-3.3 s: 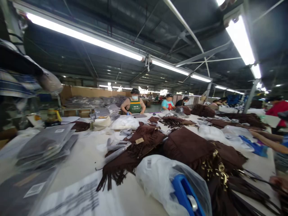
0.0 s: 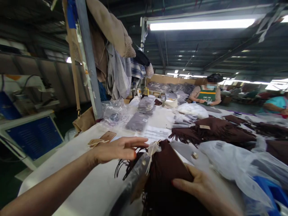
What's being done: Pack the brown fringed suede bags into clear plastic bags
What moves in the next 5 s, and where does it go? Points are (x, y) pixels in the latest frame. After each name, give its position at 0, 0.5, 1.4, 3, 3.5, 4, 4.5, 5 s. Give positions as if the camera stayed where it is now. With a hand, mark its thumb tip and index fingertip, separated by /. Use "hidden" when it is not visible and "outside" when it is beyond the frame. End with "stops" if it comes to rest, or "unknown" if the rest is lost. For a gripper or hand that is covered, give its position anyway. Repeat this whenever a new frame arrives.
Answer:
brown fringed suede bag: (167, 183) (170, 181) (166, 200) (167, 160) (155, 171) (150, 189) (150, 190) (157, 190)
left hand: (143, 153)/(149, 140) (168, 156)/(163, 153) (143, 175)/(140, 165) (128, 134)/(132, 133) (125, 165)/(127, 164) (157, 212)/(163, 203) (156, 213)/(163, 204) (145, 201)/(163, 197)
right hand: (173, 177)/(168, 169) (184, 176)/(176, 165) (195, 201)/(184, 194) (202, 155)/(202, 159) (192, 195)/(176, 183) (170, 208)/(167, 188) (191, 193)/(189, 181) unknown

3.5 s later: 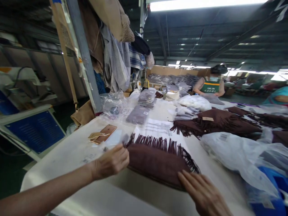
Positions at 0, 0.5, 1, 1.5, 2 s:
brown fringed suede bag: (158, 164) (152, 181) (152, 182) (160, 183) (155, 188)
left hand: (126, 159)/(128, 158) (159, 203)/(166, 195) (159, 203)/(166, 195) (148, 193)/(166, 189) (148, 202)/(163, 199)
right hand: (197, 187)/(179, 175) (173, 199)/(170, 180) (194, 184)/(191, 172) unknown

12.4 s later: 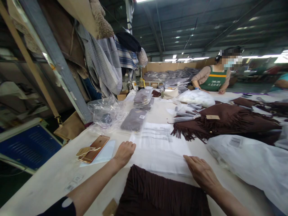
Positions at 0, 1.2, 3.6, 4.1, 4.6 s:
brown fringed suede bag: (163, 197) (163, 197) (164, 201) (173, 190) (171, 187)
clear plastic bag with printed text: (158, 150) (166, 152) (166, 189) (171, 178) (174, 170)
left hand: (130, 148)/(133, 150) (135, 142)/(132, 144) (120, 185)/(117, 200) (120, 189)/(120, 185) outside
right hand: (191, 162)/(184, 158) (204, 165)/(203, 163) unknown

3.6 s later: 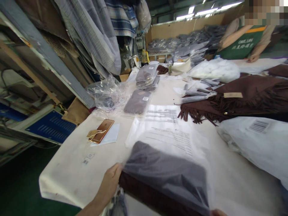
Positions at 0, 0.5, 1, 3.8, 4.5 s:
brown fringed suede bag: (164, 179) (173, 172) (172, 168) stops
clear plastic bag with printed text: (167, 168) (173, 159) (177, 151) stops
left hand: (123, 164)/(123, 174) (124, 167)/(125, 162) (114, 189)/(119, 185) (124, 194)/(125, 192) (129, 213)/(125, 202)

